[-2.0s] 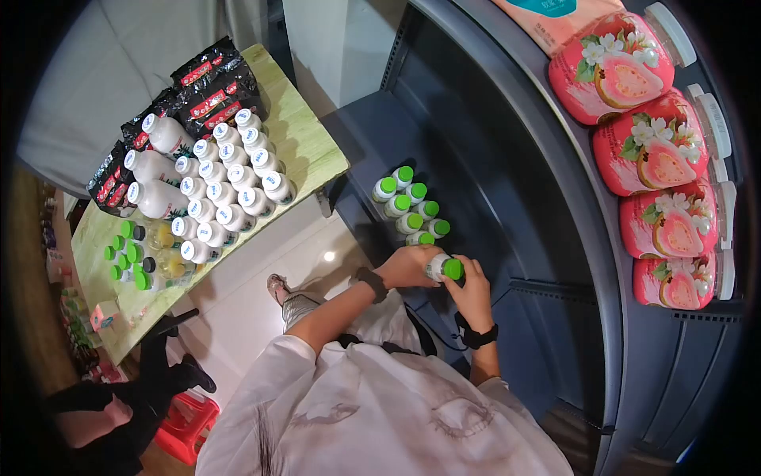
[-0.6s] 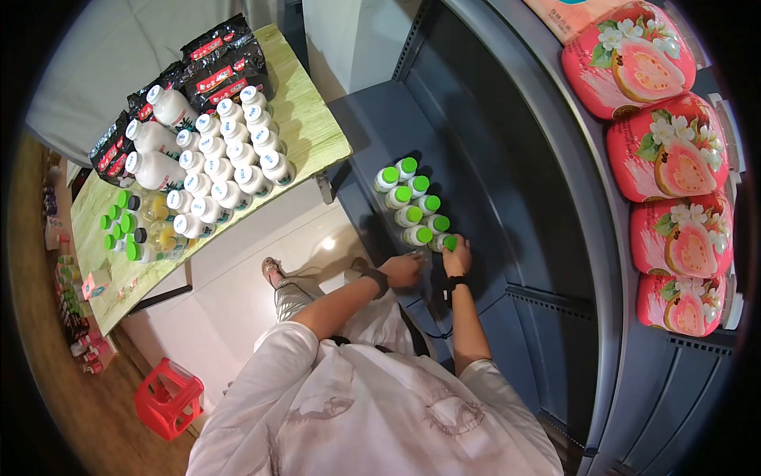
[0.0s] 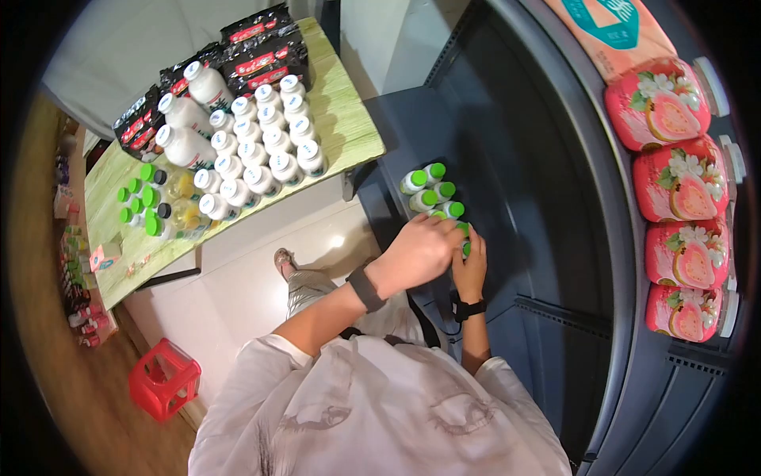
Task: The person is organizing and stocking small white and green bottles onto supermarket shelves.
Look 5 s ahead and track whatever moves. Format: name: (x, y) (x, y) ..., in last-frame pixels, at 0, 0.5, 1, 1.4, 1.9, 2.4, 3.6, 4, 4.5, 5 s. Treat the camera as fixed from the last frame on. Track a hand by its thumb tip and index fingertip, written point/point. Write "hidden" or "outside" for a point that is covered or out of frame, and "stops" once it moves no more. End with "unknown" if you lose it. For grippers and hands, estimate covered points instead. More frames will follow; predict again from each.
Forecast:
small white bottle with green cap: (149, 218) (149, 218) (149, 218) (149, 218) (149, 218) (149, 218) (151, 222) (146, 240) (147, 284) (247, 252)
left hand: (445, 248)/(453, 242) outside outside (151, 431)/(137, 448) (86, 336)/(69, 330) (128, 255)/(126, 241) (165, 225)/(159, 214) (162, 235)/(152, 232) (175, 278)/(155, 270) (273, 268)/(257, 237)
right hand: (458, 245)/(471, 226) (377, 229)/(379, 210) (332, 224)/(331, 204) (321, 219)/(319, 199) (317, 217)/(314, 196) (206, 225)/(196, 206) (150, 229)/(147, 218) (148, 245)/(145, 239) (158, 281)/(144, 270) (254, 262)/(251, 232)

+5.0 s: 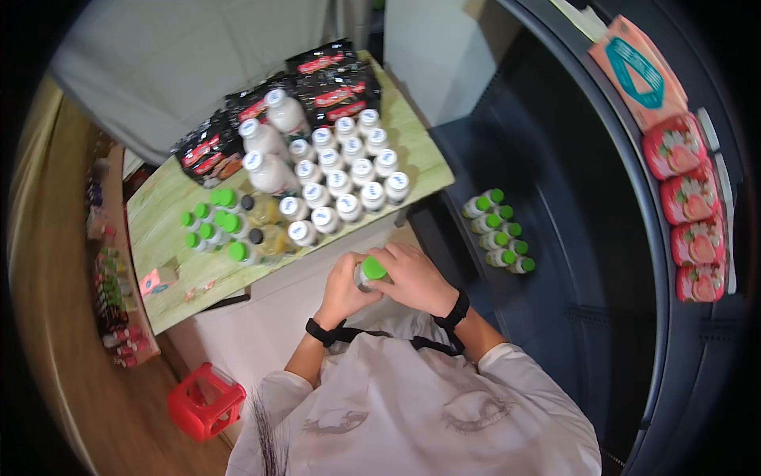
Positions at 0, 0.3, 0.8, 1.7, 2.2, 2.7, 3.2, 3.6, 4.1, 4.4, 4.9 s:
small white bottle with green cap: (369, 274) (446, 269) (512, 282) (505, 274) (502, 274) (505, 272) stops
left hand: (381, 289)/(366, 261) (449, 285)/(448, 256) (510, 294)/(516, 269) (507, 300)/(514, 274) (497, 299)/(502, 281) (482, 286)/(483, 272) (451, 272)/(452, 259) (401, 274)/(399, 260) (286, 291)/(291, 282) (229, 282)/(230, 275) (196, 253)/(182, 241)
right hand: (374, 283)/(371, 255) (456, 278)/(460, 252) (516, 286)/(526, 270) (512, 278)/(517, 271) (507, 277)/(516, 270) (509, 277)/(519, 267) (513, 275)/(524, 260) (466, 246)/(467, 228) (350, 268)/(346, 256) (255, 279)/(250, 267) (186, 275)/(183, 266)

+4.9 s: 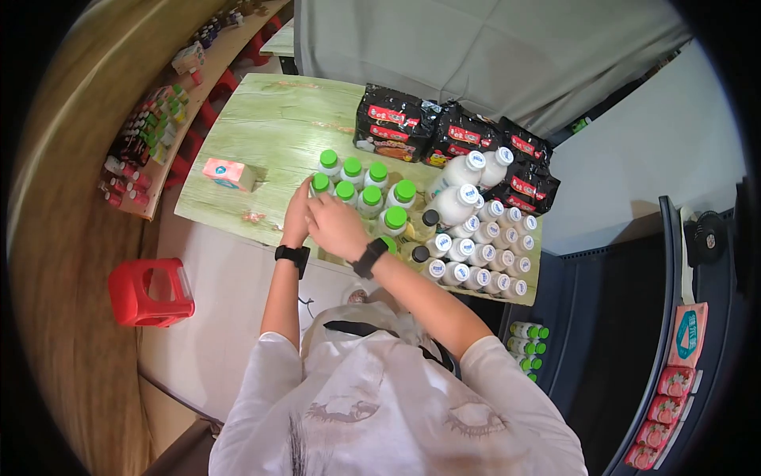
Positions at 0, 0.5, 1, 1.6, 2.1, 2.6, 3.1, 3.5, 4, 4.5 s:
small white bottle with green cap: (319, 188) (317, 186) (301, 217) (319, 298) (452, 353) (508, 420) (510, 420) (520, 410) (521, 404) (520, 404)
left hand: (319, 200)/(311, 175) (325, 194)/(315, 182) (313, 219)/(300, 210) (343, 304)/(321, 287) (445, 364)/(454, 340) (497, 422)/(510, 412) (501, 422)/(512, 410) (506, 418)/(519, 404) (508, 415)/(522, 402) (504, 416)/(514, 405)
right hand: (311, 221)/(312, 208) (310, 202)/(311, 181) (298, 217)/(298, 210) (329, 303)/(320, 284) (456, 364)/(464, 342) (505, 423)/(518, 415) (510, 422)/(519, 419) (518, 410)/(526, 409) (520, 404)/(526, 403) (518, 404)/(526, 402)

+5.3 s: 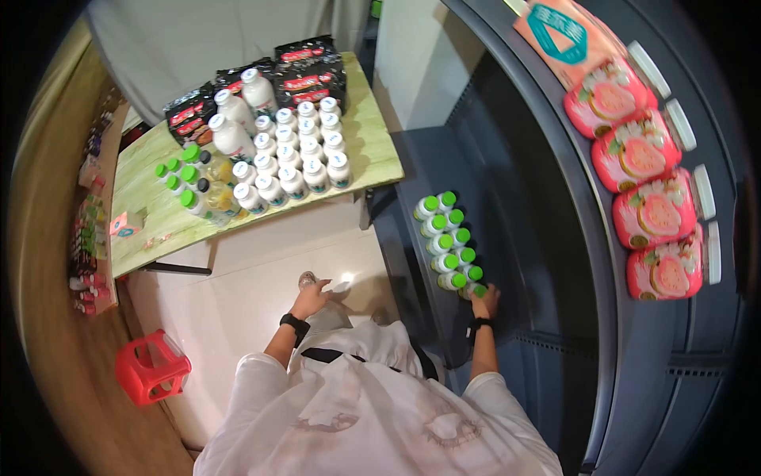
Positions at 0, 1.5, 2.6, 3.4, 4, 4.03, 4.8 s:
small white bottle with green cap: (177, 186) (177, 186) (154, 231) (276, 246) (431, 300) (435, 302) (460, 300)
left hand: (331, 293)/(329, 280) (171, 201)/(162, 189) (172, 228)/(160, 226) (290, 268)/(284, 242) (418, 317)/(421, 290) (422, 318)/(425, 292) (450, 323)/(450, 299)
right hand: (473, 292)/(487, 284) (158, 222)/(155, 212) (159, 234)/(159, 229) (280, 255)/(280, 235) (426, 305)/(434, 288) (430, 306)/(438, 290) (458, 302)/(470, 294)

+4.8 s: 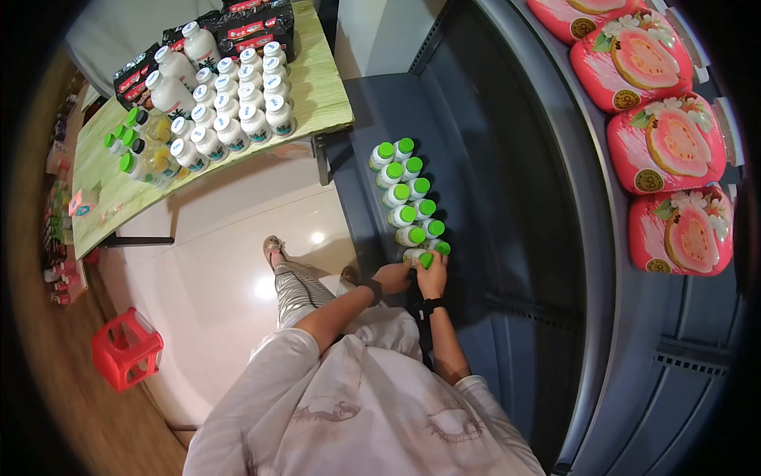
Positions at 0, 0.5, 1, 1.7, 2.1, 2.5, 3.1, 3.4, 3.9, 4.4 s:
small white bottle with green cap: (124, 134) (124, 134) (124, 134) (124, 134) (124, 134) (124, 134) (120, 129) (129, 123) (128, 145) (91, 193)
left hand: (408, 283)/(409, 257) (394, 278)/(395, 265) (367, 267)/(368, 257) (228, 239)/(232, 228) (134, 221)/(138, 211) (112, 213)/(113, 201) (118, 167)/(118, 156) (119, 160)/(119, 151) (125, 167)/(122, 160) (96, 192)/(81, 188)
right hand: (417, 260)/(430, 251) (414, 257)/(427, 248) (420, 256)/(436, 244) (267, 221)/(264, 204) (133, 205)/(129, 194) (83, 223)/(80, 215) (107, 154)/(109, 134) (120, 145)/(122, 133) (119, 159)/(115, 144) (85, 190)/(81, 178)

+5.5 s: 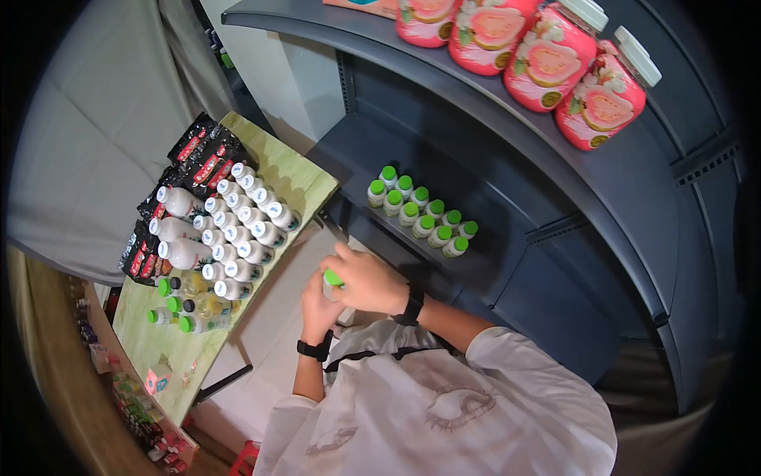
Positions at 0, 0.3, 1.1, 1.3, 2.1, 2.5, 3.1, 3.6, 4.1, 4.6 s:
small white bottle with green cap: (333, 283) (411, 273) (488, 254) (483, 248) (477, 241) (477, 243) (464, 232) (475, 248) stops
left hand: (349, 291)/(331, 268) (421, 290)/(408, 264) (492, 275)/(486, 251) (486, 277)/(477, 257) (472, 279)/(470, 267) (478, 279)/(476, 265) (416, 297)/(412, 287) (333, 322)/(328, 309) (221, 353)/(224, 347) (188, 360)/(188, 352)
right hand: (337, 287)/(327, 269) (421, 279)/(417, 260) (490, 257)/(494, 244) (486, 250)/(491, 238) (480, 242)/(482, 233) (479, 244)/(481, 234) (463, 240)/(464, 219) (344, 286)/(339, 275) (224, 348)/(222, 337) (188, 373)/(184, 365)

